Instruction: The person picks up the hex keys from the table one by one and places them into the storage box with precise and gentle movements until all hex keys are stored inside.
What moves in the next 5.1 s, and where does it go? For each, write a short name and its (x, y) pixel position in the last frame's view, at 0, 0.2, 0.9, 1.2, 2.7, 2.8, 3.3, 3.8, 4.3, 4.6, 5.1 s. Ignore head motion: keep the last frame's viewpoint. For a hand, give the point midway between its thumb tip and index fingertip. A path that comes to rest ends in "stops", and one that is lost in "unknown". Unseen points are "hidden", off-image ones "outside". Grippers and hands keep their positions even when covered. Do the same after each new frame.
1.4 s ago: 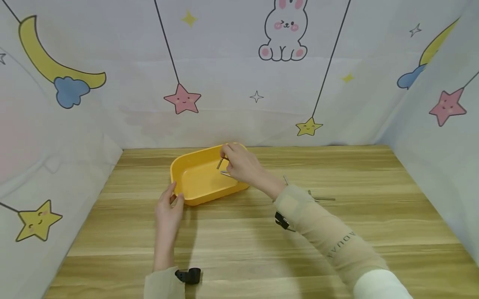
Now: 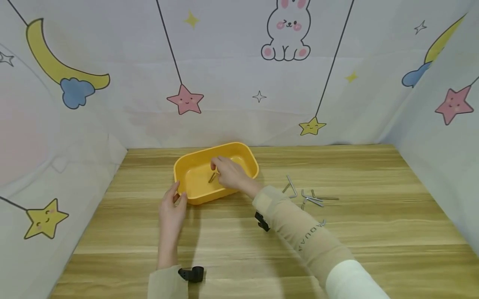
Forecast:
right hand: (214, 172) (214, 172) (219, 170) (225, 171) (251, 183) (254, 186) (266, 201) (278, 209) (287, 212) (290, 214) (290, 217)

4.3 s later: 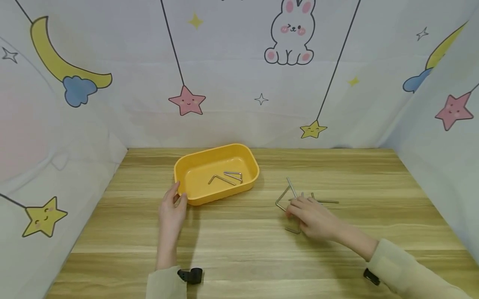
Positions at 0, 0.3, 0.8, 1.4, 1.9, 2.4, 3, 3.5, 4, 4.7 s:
brass-toned L-shaped hex key: (295, 232) (295, 232) (295, 232) (291, 230) (286, 227) (286, 226) (285, 225) (282, 220) (275, 214) (260, 202)
right hand: (289, 215) (291, 217) (291, 220) (288, 222) (284, 221) (287, 220) (287, 220) (284, 216) (278, 210) (263, 199)

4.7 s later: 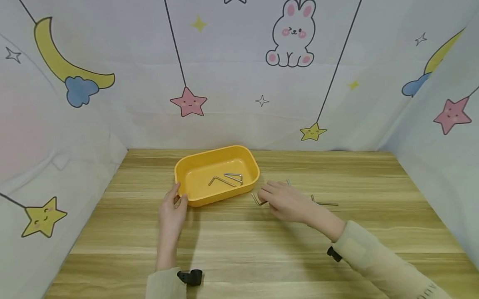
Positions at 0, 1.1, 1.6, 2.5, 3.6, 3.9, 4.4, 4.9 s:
brass-toned L-shaped hex key: (260, 203) (239, 180) (226, 172) (220, 175) (225, 184) stops
right hand: (264, 200) (243, 178) (232, 171) (225, 175) (227, 178) (227, 177) (232, 174) (237, 176)

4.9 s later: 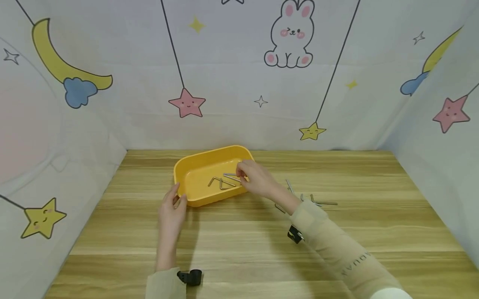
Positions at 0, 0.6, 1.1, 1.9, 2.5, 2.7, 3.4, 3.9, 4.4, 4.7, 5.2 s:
right hand: (236, 177) (245, 184) (259, 196) (279, 210) (296, 217) (301, 220) (309, 226) stops

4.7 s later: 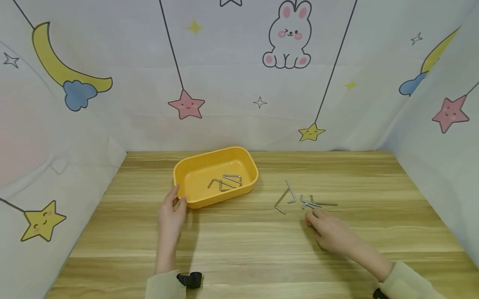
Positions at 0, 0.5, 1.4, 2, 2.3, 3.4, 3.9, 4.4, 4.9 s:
small silver hex key: (314, 228) (314, 227) (312, 220) (302, 208) (293, 200) (262, 184) (248, 179) (239, 180) (229, 179)
right hand: (309, 227) (310, 227) (306, 218) (296, 207) (288, 200) (255, 183) (241, 180) (232, 179) (223, 177)

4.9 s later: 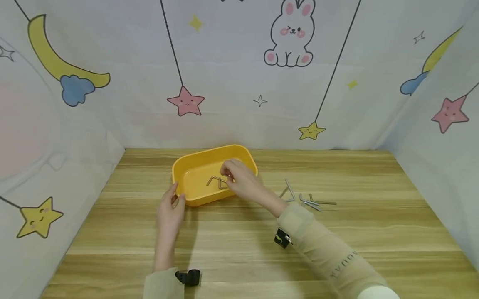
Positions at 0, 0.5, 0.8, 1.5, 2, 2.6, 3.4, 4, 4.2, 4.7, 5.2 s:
right hand: (223, 176) (222, 177) (222, 177) (221, 177) (224, 178) (232, 181) (248, 187) (263, 193) (268, 194) (272, 197) (272, 199)

